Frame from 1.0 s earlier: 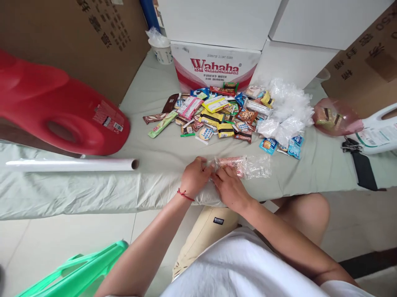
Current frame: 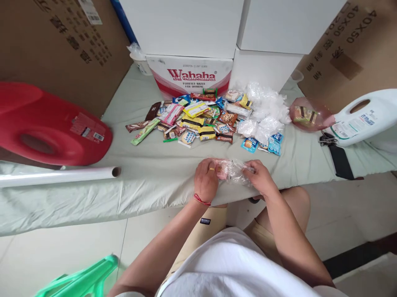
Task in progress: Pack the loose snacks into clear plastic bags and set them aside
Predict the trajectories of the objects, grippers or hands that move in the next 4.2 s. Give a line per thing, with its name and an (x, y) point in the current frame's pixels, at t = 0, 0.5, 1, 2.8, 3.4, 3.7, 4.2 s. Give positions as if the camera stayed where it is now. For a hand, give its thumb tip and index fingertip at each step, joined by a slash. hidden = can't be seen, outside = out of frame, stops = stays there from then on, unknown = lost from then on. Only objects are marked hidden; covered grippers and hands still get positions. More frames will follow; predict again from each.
pink snacks wrapped in clear plastic: (226, 170) (216, 163) (218, 164) (313, 113) stops
clear plastic wrapping sheet: hidden hidden hidden (244, 130) (260, 126) (249, 143) (220, 155)
crumpled clear plastic sheet: hidden hidden hidden (265, 131) (267, 129) (267, 128) (276, 122)
left hand: (214, 167)/(217, 164) (218, 176)/(224, 164) (214, 183)/(220, 167) (174, 190)/(178, 185) (175, 190)/(179, 187) (227, 167)/(220, 162) (214, 153)/(211, 156)
right hand: (241, 168)/(243, 170) (219, 162)/(218, 165) (215, 182)/(209, 169) (311, 94)/(305, 103) (255, 113)/(256, 115) (248, 141)/(248, 144) (280, 119)/(278, 121)

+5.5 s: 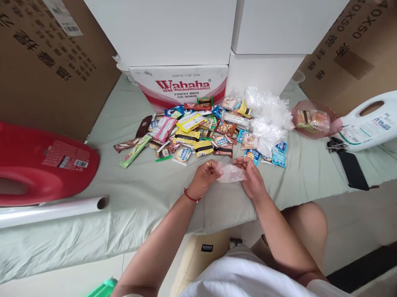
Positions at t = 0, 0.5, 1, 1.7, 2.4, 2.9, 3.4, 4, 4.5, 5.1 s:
clear plastic wrapping sheet: (231, 172) (228, 178) (233, 183) (227, 186) (224, 198) (221, 190) (225, 181) (224, 176) (226, 182) (218, 178)
left hand: (225, 172)/(216, 171) (212, 157)/(210, 165) (217, 161)/(212, 166) (207, 172)/(202, 175) (226, 188)/(214, 187) (203, 178)/(206, 169) (205, 176)/(202, 175) (208, 182)/(201, 178) (197, 176)/(190, 182) (215, 189)/(211, 196)
right hand: (244, 165)/(237, 162) (242, 168)/(242, 169) (247, 163)/(249, 168) (264, 180)/(262, 184) (239, 181)/(235, 173) (239, 176)/(230, 178) (247, 165)/(247, 155) (236, 174)/(234, 175) (266, 159)/(268, 164) (251, 163)/(253, 167)

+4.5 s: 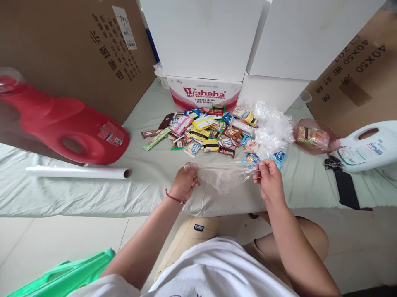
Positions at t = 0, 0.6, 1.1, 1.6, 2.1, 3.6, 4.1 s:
clear plastic wrapping sheet: (225, 177) (219, 174) (222, 183) (215, 186) (230, 197) (219, 189) (246, 200)
left hand: (201, 164)/(195, 169) (214, 177)/(210, 184) (214, 176)/(210, 181) (174, 185)/(167, 181) (207, 201)/(212, 184) (182, 199)/(197, 189) (235, 193)/(240, 190)
right hand: (259, 159)/(261, 165) (247, 162)/(249, 167) (245, 177)/(245, 182) (245, 191)/(248, 196) (259, 213)/(257, 217) (226, 164)/(227, 166) (254, 162)/(255, 166)

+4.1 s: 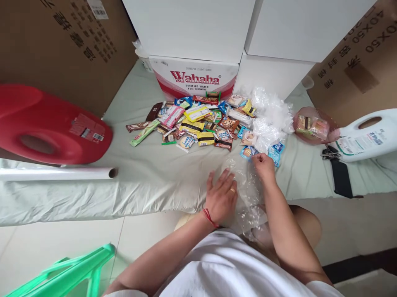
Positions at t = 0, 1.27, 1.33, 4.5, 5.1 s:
clear plastic wrapping sheet: (244, 196) (203, 196) (203, 197) (220, 182) (219, 184)
left hand: (233, 190)/(238, 187) (172, 232)/(174, 222) (168, 235)/(171, 226) (187, 165)/(188, 167) (186, 169)/(177, 166)
right hand: (252, 156)/(253, 160) (206, 182)/(206, 171) (203, 182)/(204, 169) (241, 164)/(234, 160) (216, 226)/(207, 219)

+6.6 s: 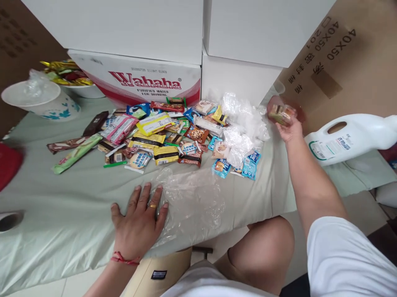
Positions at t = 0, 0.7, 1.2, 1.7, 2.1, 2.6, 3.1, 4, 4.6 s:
pink snacks wrapped in clear plastic: (289, 115) (279, 103) stops
translucent pink bowl: (285, 113) (276, 106) stops
green and brown wrapped snack bundle: (279, 113) (270, 105) stops
dark red snack packet with black stripe: (190, 160) (190, 160) (190, 160) (194, 159) (171, 205) (162, 217) stops
brown cookie snack packet: (197, 134) (197, 134) (197, 134) (197, 134) (197, 134) (199, 132) (209, 139) (185, 189) (190, 189)
left hand: (164, 203)/(163, 186) (170, 203)/(164, 185) (157, 218)/(155, 201) (169, 216)/(164, 194) (174, 218)/(164, 193) (174, 217)/(165, 193) (174, 217)/(163, 193) (174, 216)/(158, 192) (173, 216)/(152, 192)
right hand: (292, 119)/(285, 118) (227, 166)/(220, 159) (203, 179)/(200, 175) (197, 161)/(198, 149) (182, 206)/(178, 189) (198, 136)/(198, 128) (210, 140)/(209, 140) (187, 201)/(177, 182) (190, 200)/(183, 181)

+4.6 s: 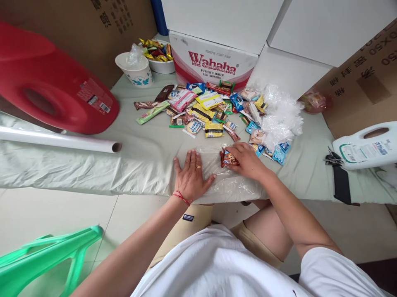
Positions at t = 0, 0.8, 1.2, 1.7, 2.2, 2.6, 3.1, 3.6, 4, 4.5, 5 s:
clear plastic wrapping sheet: (228, 174) (228, 174) (228, 174) (211, 175) (215, 177) (224, 176) (225, 174) (227, 174) (223, 173) (223, 169) (213, 157)
brown cookie snack packet: (229, 158) (223, 160) (224, 159) (223, 159) (223, 160) (223, 161) (223, 161) (224, 161) (225, 158) (223, 159) (217, 157)
left hand: (214, 174)/(200, 153) (214, 174)/(200, 154) (205, 160)/(203, 144) (211, 135)/(207, 136) (214, 152)/(216, 148) (211, 161)/(212, 160) (200, 180)/(205, 180) (217, 172)/(229, 167) (218, 171)/(229, 169) (218, 170)/(228, 169) (211, 169)/(196, 146)
right hand: (228, 166)/(224, 150) (222, 168)/(217, 152) (228, 169)/(222, 161) (222, 174)/(215, 162) (226, 158)/(230, 140) (247, 151)/(244, 150) (245, 194)/(239, 186) (236, 187)/(231, 185) (227, 179)/(225, 165) (231, 166)/(226, 164) (223, 153)/(226, 160)

